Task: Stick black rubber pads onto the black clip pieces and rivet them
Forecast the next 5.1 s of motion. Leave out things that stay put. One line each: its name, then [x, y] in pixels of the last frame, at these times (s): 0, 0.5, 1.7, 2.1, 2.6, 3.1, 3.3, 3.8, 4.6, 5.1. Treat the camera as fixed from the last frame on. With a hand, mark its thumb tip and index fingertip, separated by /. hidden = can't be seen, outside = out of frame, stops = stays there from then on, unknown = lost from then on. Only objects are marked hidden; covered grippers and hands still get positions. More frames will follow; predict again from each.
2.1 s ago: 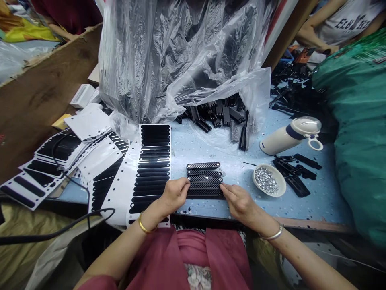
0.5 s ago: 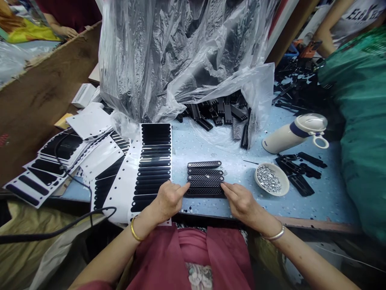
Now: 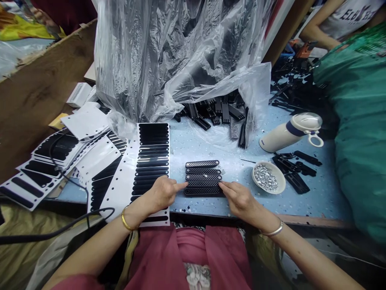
left hand: [171, 188]/[186, 185] [175, 190]/[189, 185] [187, 193]/[185, 200] [190, 194]/[190, 196] [191, 202]/[202, 193] [194, 201]/[202, 194] [195, 199]/[203, 192] [198, 199]/[205, 191] [196, 204]/[206, 191] [195, 203]/[206, 190]
right hand: [229, 194]/[216, 184] [230, 191]/[218, 183] [209, 175]/[206, 183] [204, 191]/[204, 197] [210, 196]/[206, 198] [207, 193]/[206, 197] [208, 194]/[206, 198] [212, 193]/[206, 194] [218, 197]/[209, 196] [235, 206]/[221, 192]

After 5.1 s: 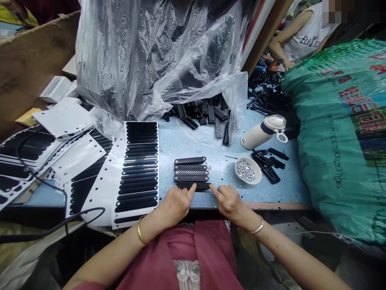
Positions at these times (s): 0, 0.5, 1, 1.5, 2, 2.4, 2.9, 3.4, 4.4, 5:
left hand: [184, 197]/[195, 185] [177, 196]/[190, 185] [175, 196]/[188, 186] [166, 196]/[179, 186] [160, 191]/[179, 185] [169, 191]/[180, 185] [177, 186]/[180, 189] [180, 187]/[178, 186] [178, 183]/[175, 185] [176, 187]/[174, 182]
right hand: [221, 197]/[208, 186] [220, 198]/[208, 185] [218, 198]/[207, 186] [218, 197]/[208, 185] [219, 197]/[207, 185] [213, 193]/[207, 185] [212, 190]/[207, 188] stops

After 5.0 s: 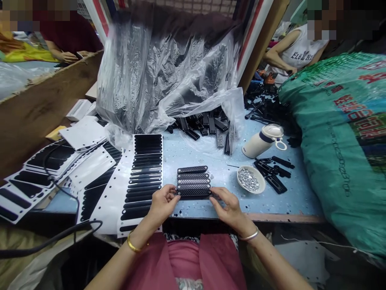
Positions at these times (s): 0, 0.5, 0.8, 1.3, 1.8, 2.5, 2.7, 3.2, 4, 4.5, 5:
carbon-pattern clip piece: [194, 193] [193, 196] [193, 196] [193, 196] [193, 196] [193, 196] [193, 196] [193, 196] [193, 196] [189, 194] [190, 201]
black rubber pad: hidden [128, 240] [128, 240] [128, 240] [121, 238] [126, 230] [131, 211] [190, 205] [197, 217] [202, 194] [193, 201]
left hand: [179, 196]/[177, 190] [159, 237]/[162, 218] [116, 242]/[113, 236] [122, 242]/[125, 238] [120, 237]/[126, 234] [123, 231]/[127, 232] [120, 231]/[125, 226] [123, 233]/[116, 230] [186, 211]/[184, 215] [174, 198]/[176, 194] [175, 203]/[178, 194]
right hand: [214, 196]/[210, 190] [170, 223]/[158, 221] [164, 221]/[156, 215] [138, 237]/[131, 232] [126, 236]/[123, 234] [131, 227]/[131, 235] [130, 214]/[133, 218] [193, 210]/[190, 205] [202, 221]/[196, 217] [212, 197]/[211, 195] [205, 204]/[202, 203]

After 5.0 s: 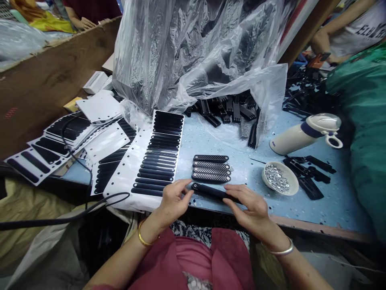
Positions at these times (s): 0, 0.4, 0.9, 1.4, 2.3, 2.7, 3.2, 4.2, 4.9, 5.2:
black rubber pad: hidden hidden hidden hidden [148, 190] [148, 190] [148, 190] [143, 204] [161, 185] [181, 186]
left hand: [191, 190]/[194, 181] [191, 190]/[195, 181] [192, 191]/[196, 182] [192, 191]/[197, 183] [192, 191]/[199, 189] [193, 190]/[199, 190] [188, 192]/[192, 187] [138, 213]/[140, 208] [139, 206]/[142, 204] [133, 212]/[127, 209]
right hand: [227, 197]/[223, 195] [221, 197]/[217, 194] [219, 197]/[215, 194] [219, 196]/[215, 192] [218, 196]/[217, 192] [221, 198]/[219, 191] [237, 206]/[232, 205] [145, 210]/[143, 203] [159, 180]/[159, 184] [179, 188]/[181, 182]

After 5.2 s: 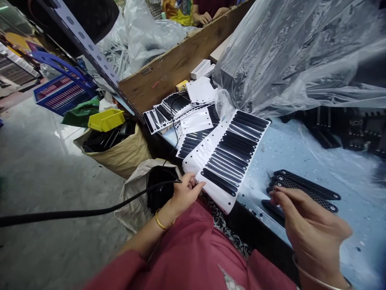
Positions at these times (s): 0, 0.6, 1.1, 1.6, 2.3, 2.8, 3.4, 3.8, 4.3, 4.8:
carbon-pattern clip piece: [302, 204] [302, 204] [302, 204] [295, 200] [291, 206] [291, 205] hidden hidden hidden hidden
black rubber pad: [273, 192] [302, 235] [339, 228] [325, 217] [297, 203] [296, 203] [299, 205] [299, 205] [295, 206] [295, 206]
left hand: [205, 184]/[199, 179] [299, 223]/[283, 226] [279, 207]/[283, 200] [276, 191]/[282, 187] [276, 193]/[282, 191] [280, 193]/[283, 191] [280, 193]/[287, 198] [284, 194]/[288, 198] [283, 192]/[294, 194] [202, 178]/[199, 178]
right hand: [275, 194]/[276, 188] [326, 263]/[322, 247] [365, 253]/[357, 245] [358, 236]/[349, 227] [329, 222]/[320, 215] [329, 220]/[319, 213] [323, 219]/[318, 212] [326, 221]/[322, 213] outside [220, 189]/[219, 179]

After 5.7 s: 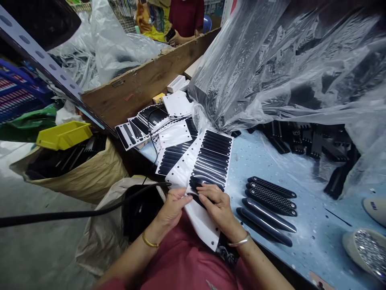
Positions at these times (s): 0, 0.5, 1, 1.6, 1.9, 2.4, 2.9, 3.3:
carbon-pattern clip piece: [271, 203] [271, 203] [271, 203] [263, 197] [266, 198] [266, 200] [263, 199] [260, 199]
black rubber pad: [198, 198] [262, 192] [276, 206] [275, 200] [298, 205] [282, 205] [264, 196] [261, 196]
white sheet of black pads: [210, 176] [208, 171] [213, 165] stops
left hand: [196, 198]/[199, 193] [186, 193]/[183, 187] [273, 197]/[266, 202] [257, 193]/[258, 189] [257, 192]/[260, 189] [257, 194]/[262, 192] [255, 194]/[259, 190] [253, 193]/[256, 193]
right hand: [201, 195]/[196, 195] [265, 197]/[266, 194] [290, 215]/[290, 208] [289, 203]/[283, 199] [306, 207]/[303, 202] [293, 208]/[289, 203] [276, 200]/[271, 196] [271, 199]/[267, 196]

